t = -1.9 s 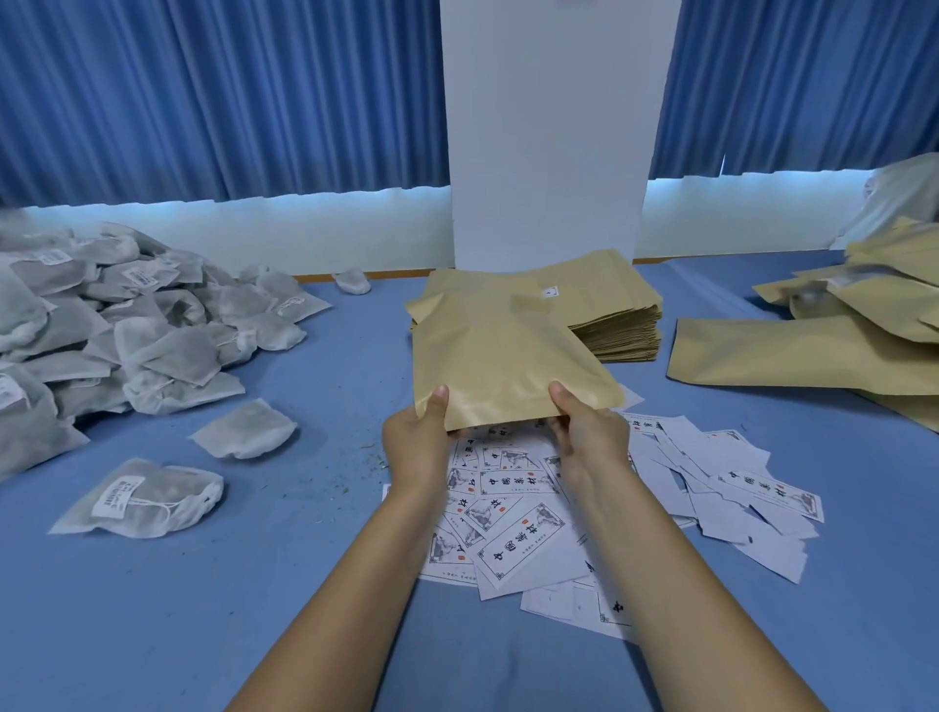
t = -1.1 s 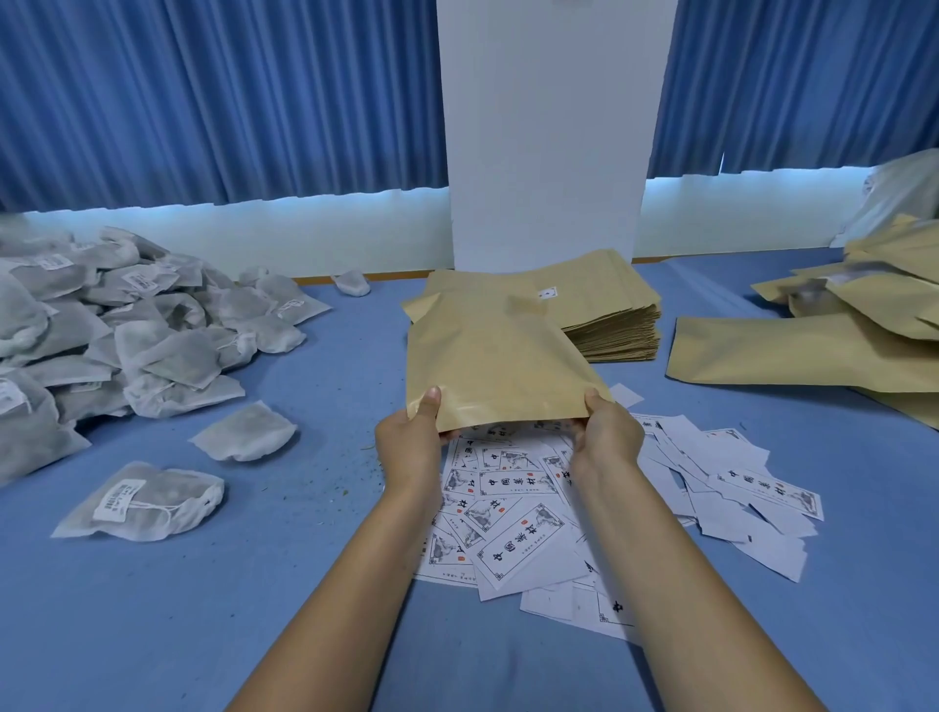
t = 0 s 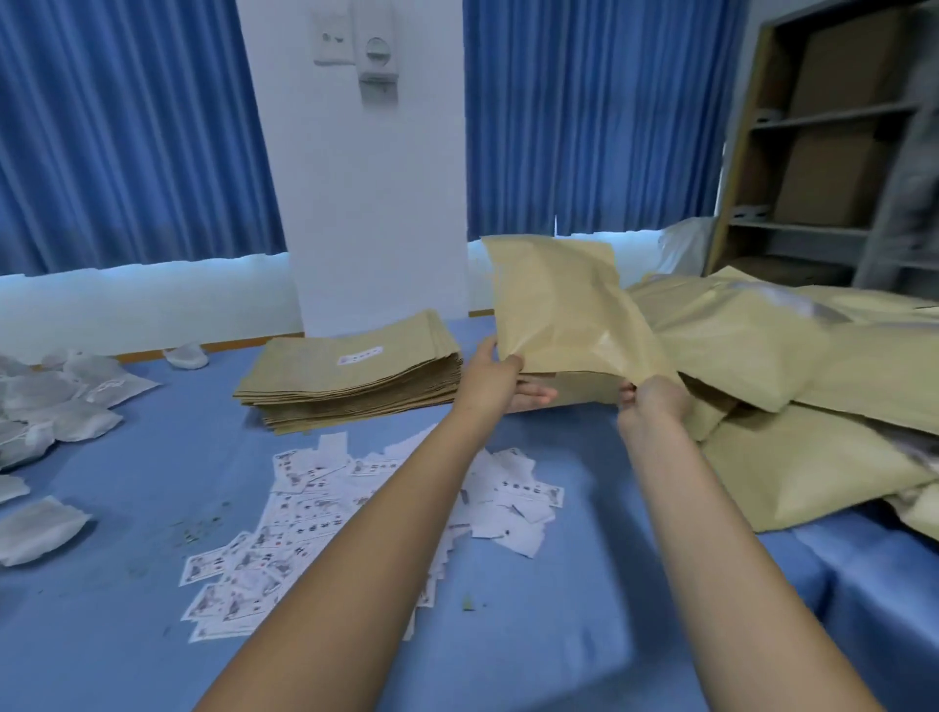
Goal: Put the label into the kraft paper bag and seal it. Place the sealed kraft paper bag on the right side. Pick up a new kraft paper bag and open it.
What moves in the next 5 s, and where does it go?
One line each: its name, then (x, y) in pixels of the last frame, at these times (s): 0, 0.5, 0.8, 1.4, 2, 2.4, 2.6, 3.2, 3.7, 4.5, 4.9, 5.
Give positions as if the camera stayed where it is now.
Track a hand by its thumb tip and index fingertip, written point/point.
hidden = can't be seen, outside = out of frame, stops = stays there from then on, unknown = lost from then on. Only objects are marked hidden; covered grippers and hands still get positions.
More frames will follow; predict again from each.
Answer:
filled kraft paper bag: (569, 311) (861, 302) (841, 295) hidden hidden hidden hidden hidden hidden hidden hidden hidden
kraft paper bag with white sticker: (352, 357) (352, 357) (352, 357) (331, 356) (242, 386) (243, 391) (237, 395) (215, 392) (212, 393) (229, 381) (247, 385) (245, 386)
left hand: (518, 359)/(516, 341) (605, 387)/(601, 350) (519, 388)/(528, 363) (336, 412)/(346, 389) (299, 455)/(324, 422) (317, 460)/(321, 437) (321, 464)/(311, 455) (315, 457)/(313, 438) (302, 448)/(315, 439) (282, 442)/(285, 463) (293, 445)/(297, 441) (291, 445)/(296, 448)
right hand: (644, 400)/(643, 372) (734, 338)/(730, 338) (579, 366)/(577, 358) (386, 413)/(378, 423) (359, 410)/(339, 416) (346, 436)/(333, 422) (332, 437)/(322, 424) (320, 422)/(310, 423) (317, 428)/(310, 427) (303, 441)/(290, 434) (310, 437)/(297, 435) (309, 440)/(298, 445)

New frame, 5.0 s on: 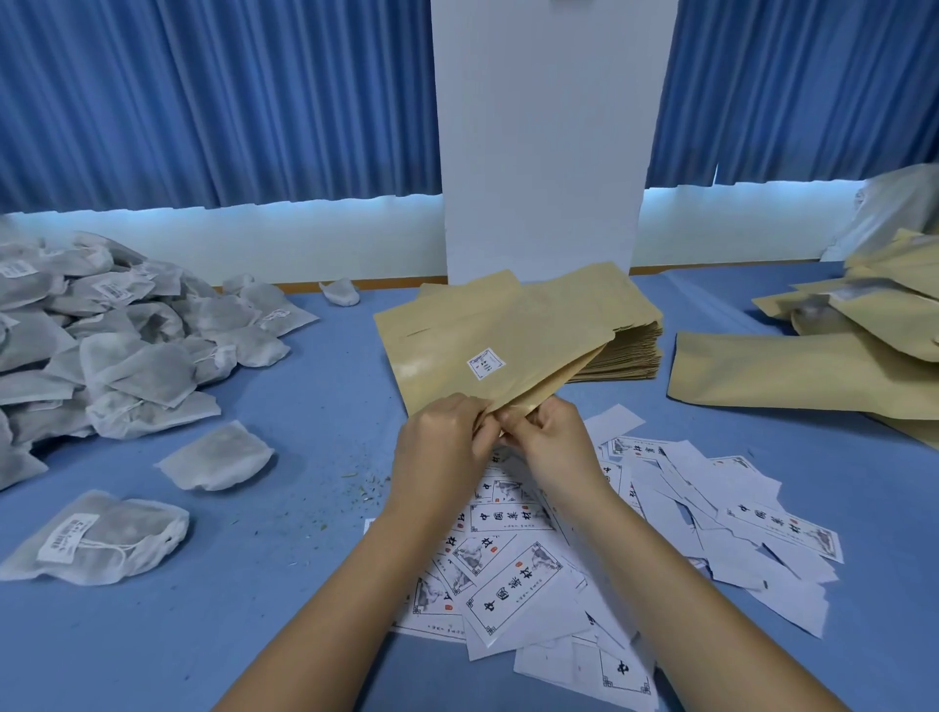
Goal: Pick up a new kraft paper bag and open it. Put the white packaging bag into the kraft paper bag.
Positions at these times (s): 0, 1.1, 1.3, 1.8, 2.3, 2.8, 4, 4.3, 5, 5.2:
kraft paper bag with white sticker: (487, 346) (501, 370) (495, 361) (506, 390) (500, 403) (494, 343) (382, 330) (387, 336) (298, 371) (323, 354)
white sachet with barcode: (97, 539) (97, 539) (97, 539) (97, 539) (97, 539) (97, 539) (194, 470) (254, 460) hidden hidden
small white sachet: (216, 457) (216, 457) (216, 457) (216, 457) (216, 457) (216, 457) (239, 424) (357, 412) hidden hidden
left hand: (483, 415)/(486, 418) (473, 412)/(494, 380) (399, 398)/(431, 334) (353, 371)/(341, 381) (344, 383)/(354, 384) (526, 435)/(495, 342) (273, 452)/(252, 438) (340, 431)/(326, 438) (318, 372)/(276, 351) (321, 368)/(334, 357)
right hand: (498, 410)/(488, 415) (511, 408)/(500, 389) (506, 406)/(486, 394) (552, 374)/(552, 377) (590, 388)/(596, 397) (569, 404)/(552, 406) (400, 376)/(393, 341) (384, 390)/(375, 372) (320, 444)/(323, 371) (319, 401)/(336, 353)

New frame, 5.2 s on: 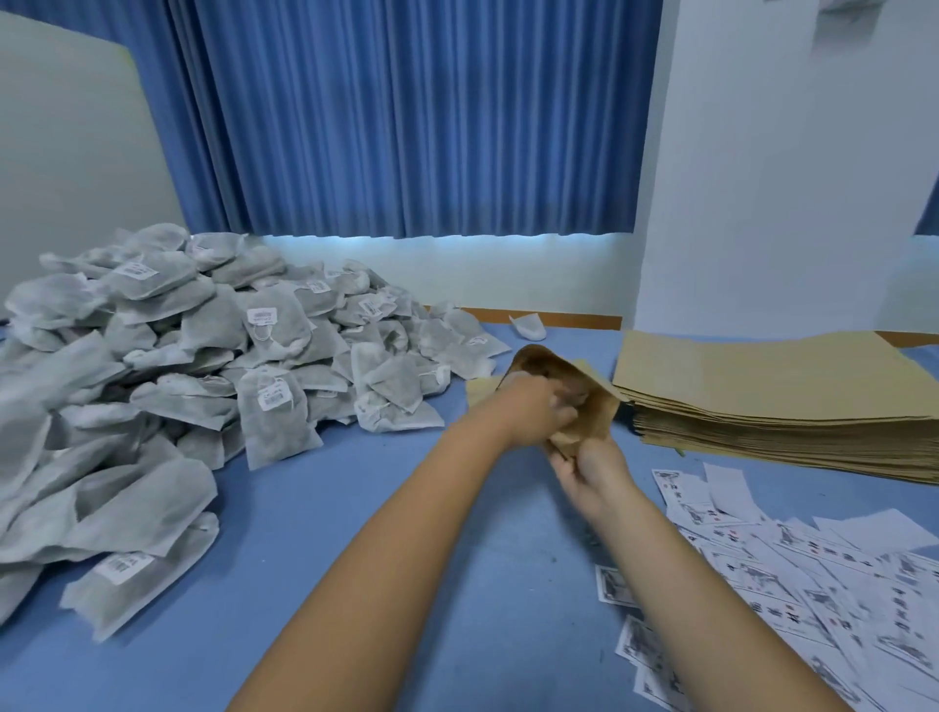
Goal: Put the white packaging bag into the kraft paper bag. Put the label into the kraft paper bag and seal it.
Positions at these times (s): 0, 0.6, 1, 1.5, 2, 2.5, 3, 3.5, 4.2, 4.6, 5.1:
kraft paper bag with white sticker: (558, 393) (547, 397) (567, 366) (707, 367) (854, 466) (736, 399) (830, 406) (770, 434) (800, 432) (792, 439) (792, 431)
handful of white sachets: (396, 396) (412, 397) (475, 450) (540, 486) (893, 482) (853, 448) (824, 424) (782, 461) hidden hidden hidden
printed paper label: hidden hidden hidden hidden hidden hidden hidden hidden (737, 445) (753, 439) (765, 448)
left hand: (568, 409)/(573, 399) (435, 418)/(410, 391) (499, 474)/(471, 444) (565, 513)/(535, 463) (931, 482)/(911, 470) (719, 393)/(710, 368) (775, 408)/(768, 362) (698, 447)/(699, 417) (699, 437)/(714, 452) (706, 440)/(721, 417) (671, 451)/(705, 396)
right hand: (552, 437)/(567, 393) (550, 437)/(567, 404) (562, 403)/(572, 372) (730, 435)/(717, 403) (781, 471)/(774, 444) (725, 494)/(735, 439) (805, 480)/(790, 440) (838, 557)/(848, 567) (759, 456)/(753, 431) (735, 490)/(705, 442) (785, 513)/(758, 543)

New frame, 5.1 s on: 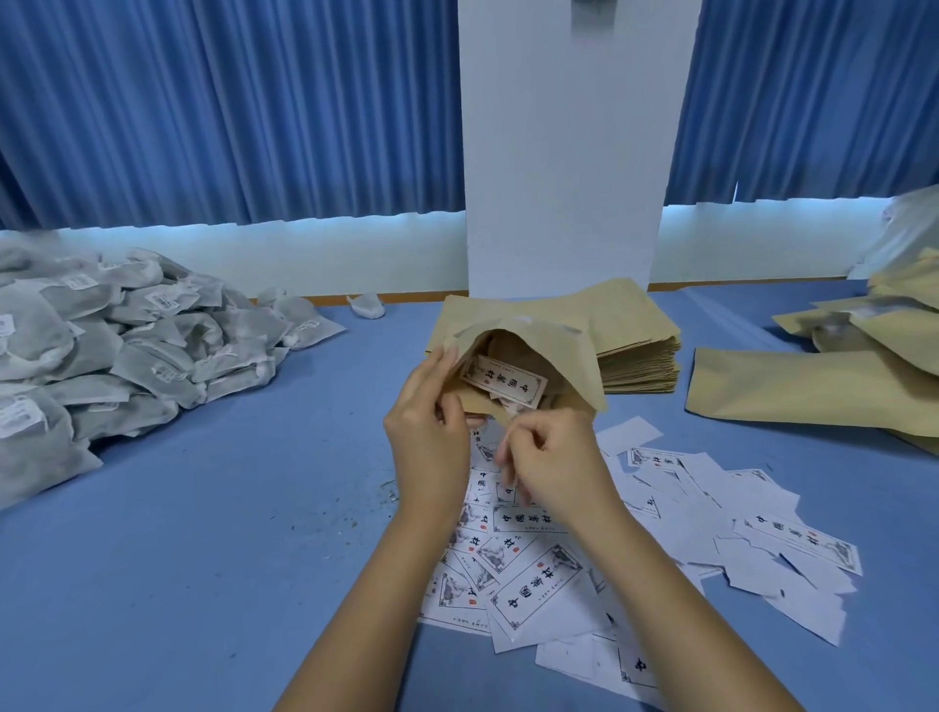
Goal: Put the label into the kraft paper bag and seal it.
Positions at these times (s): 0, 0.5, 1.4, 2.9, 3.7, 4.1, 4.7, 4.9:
kraft paper bag with white sticker: (521, 364) (509, 373) (510, 373) (507, 371) (509, 370) (480, 379) (488, 388) (496, 394)
printed paper label: (503, 382) (492, 415) (479, 396) (545, 376) hidden hidden hidden hidden
left hand: (434, 399)/(454, 344) (426, 400)/(449, 368) (504, 452)/(506, 403) (500, 423)/(508, 396) (513, 426)/(524, 430) (471, 429)/(475, 392) (508, 435)/(517, 404) (576, 475)/(552, 487)
right hand: (522, 434)/(501, 463) (518, 429)/(529, 415) (535, 437)/(532, 422) (548, 454)/(536, 431) (544, 451)/(538, 436) (520, 465)/(510, 440) (537, 410)/(528, 415) (556, 401)/(533, 412)

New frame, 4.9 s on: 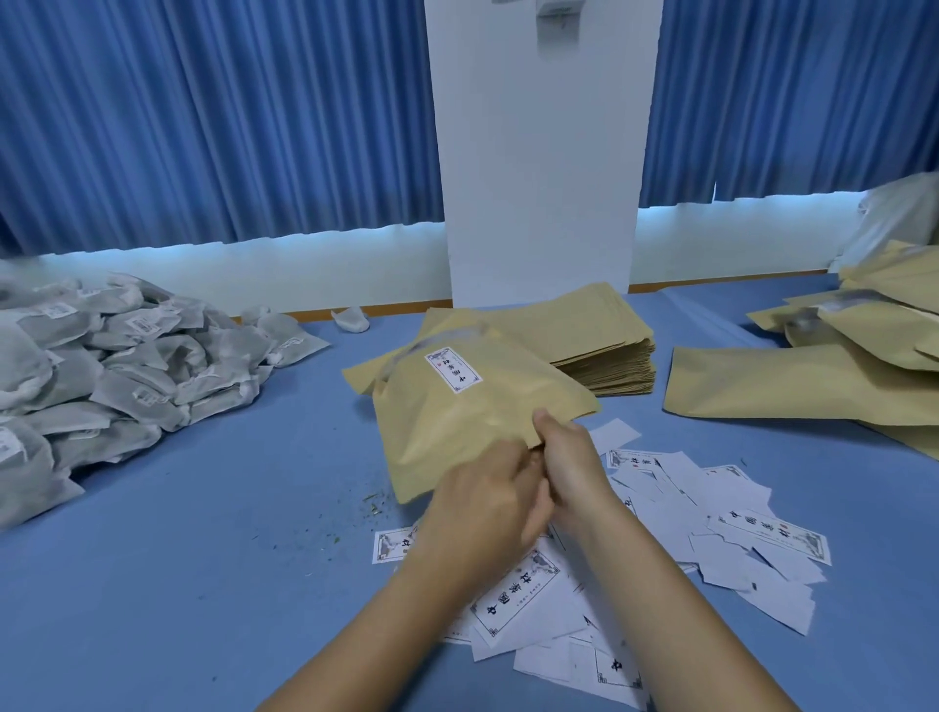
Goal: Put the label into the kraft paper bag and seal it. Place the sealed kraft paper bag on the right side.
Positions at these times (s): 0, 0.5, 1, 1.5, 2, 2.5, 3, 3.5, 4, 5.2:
kraft paper bag with white sticker: (469, 404) (438, 401) (450, 404) (455, 408) (472, 402) (482, 396) (495, 376) (706, 316) (767, 282) (767, 282)
plain kraft paper bag: (560, 321) (560, 321) (560, 321) (560, 321) (560, 321) (560, 321) (560, 321) (560, 321) (529, 329) (489, 378)
left hand: (547, 480)/(527, 493) (434, 436)/(432, 435) (460, 447)/(452, 443) (464, 451)/(459, 449) (449, 444)/(446, 441) (398, 445)/(421, 444) (455, 424)/(446, 403) (695, 370)/(688, 341) (533, 384)/(538, 368) (506, 444)/(516, 429)
right hand: (530, 408)/(508, 419) (511, 425)/(509, 428) (498, 436)/(502, 436) (480, 450)/(483, 446) (471, 446)/(477, 437) (512, 427)/(517, 424) (567, 406)/(549, 417) (773, 345)/(764, 340) (691, 389)/(685, 388) (504, 420)/(479, 429)

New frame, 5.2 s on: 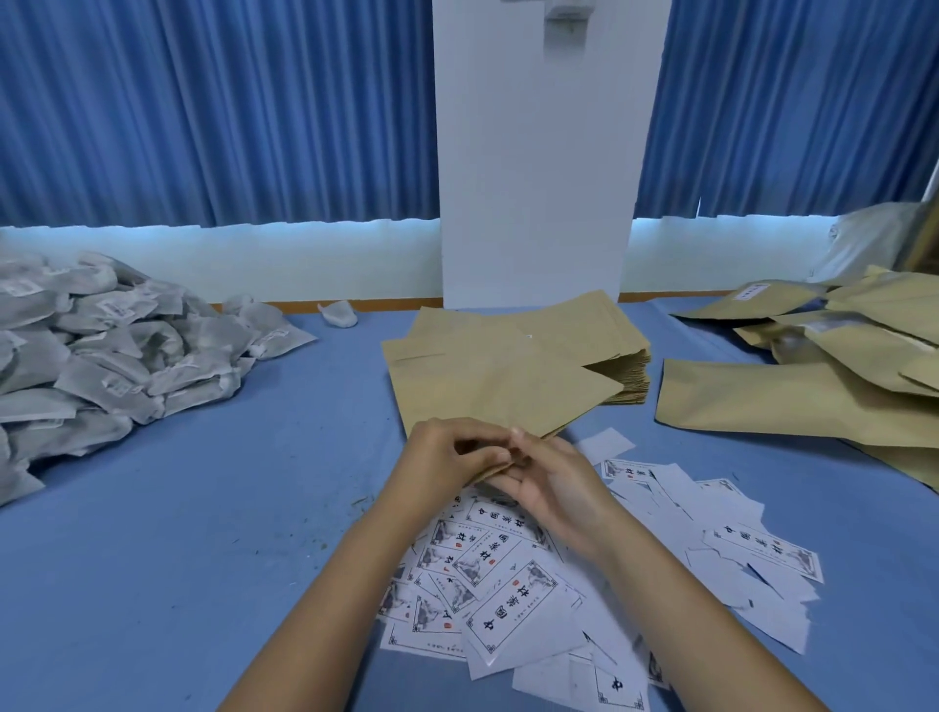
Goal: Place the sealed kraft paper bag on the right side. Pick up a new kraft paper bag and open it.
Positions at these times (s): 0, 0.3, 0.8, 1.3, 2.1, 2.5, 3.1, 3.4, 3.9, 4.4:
plain kraft paper bag: (496, 385) (504, 382) (496, 357) (497, 386) (228, 391) (186, 409) (196, 357) (222, 373) (228, 373) (243, 377)
white sachet with barcode: hidden hidden hidden hidden outside outside (48, 566) stops
plain white sachet: hidden hidden hidden hidden outside outside (148, 505) stops
flat white sachet with barcode: outside outside outside outside outside outside outside outside (41, 503) (90, 516)
crumpled white sachet: hidden hidden hidden hidden (52, 432) (52, 432) (52, 432) (52, 432) (107, 446) (200, 466)
left hand: (506, 453)/(517, 437) (484, 435)/(484, 443) (486, 484)/(503, 471) (484, 455)/(508, 405) (169, 411)/(201, 395) outside (79, 441)/(55, 392) (53, 449)/(18, 385) (101, 455)/(64, 417) (90, 412)/(58, 389)
right hand: (506, 428)/(479, 435) (504, 446)/(485, 430) (523, 461)/(502, 452) (519, 455)/(495, 437) (321, 449)/(295, 414) (253, 486)/(247, 446) (262, 427)/(242, 404) (270, 424)/(260, 409) (276, 421)/(264, 409) (285, 422)/(271, 412)

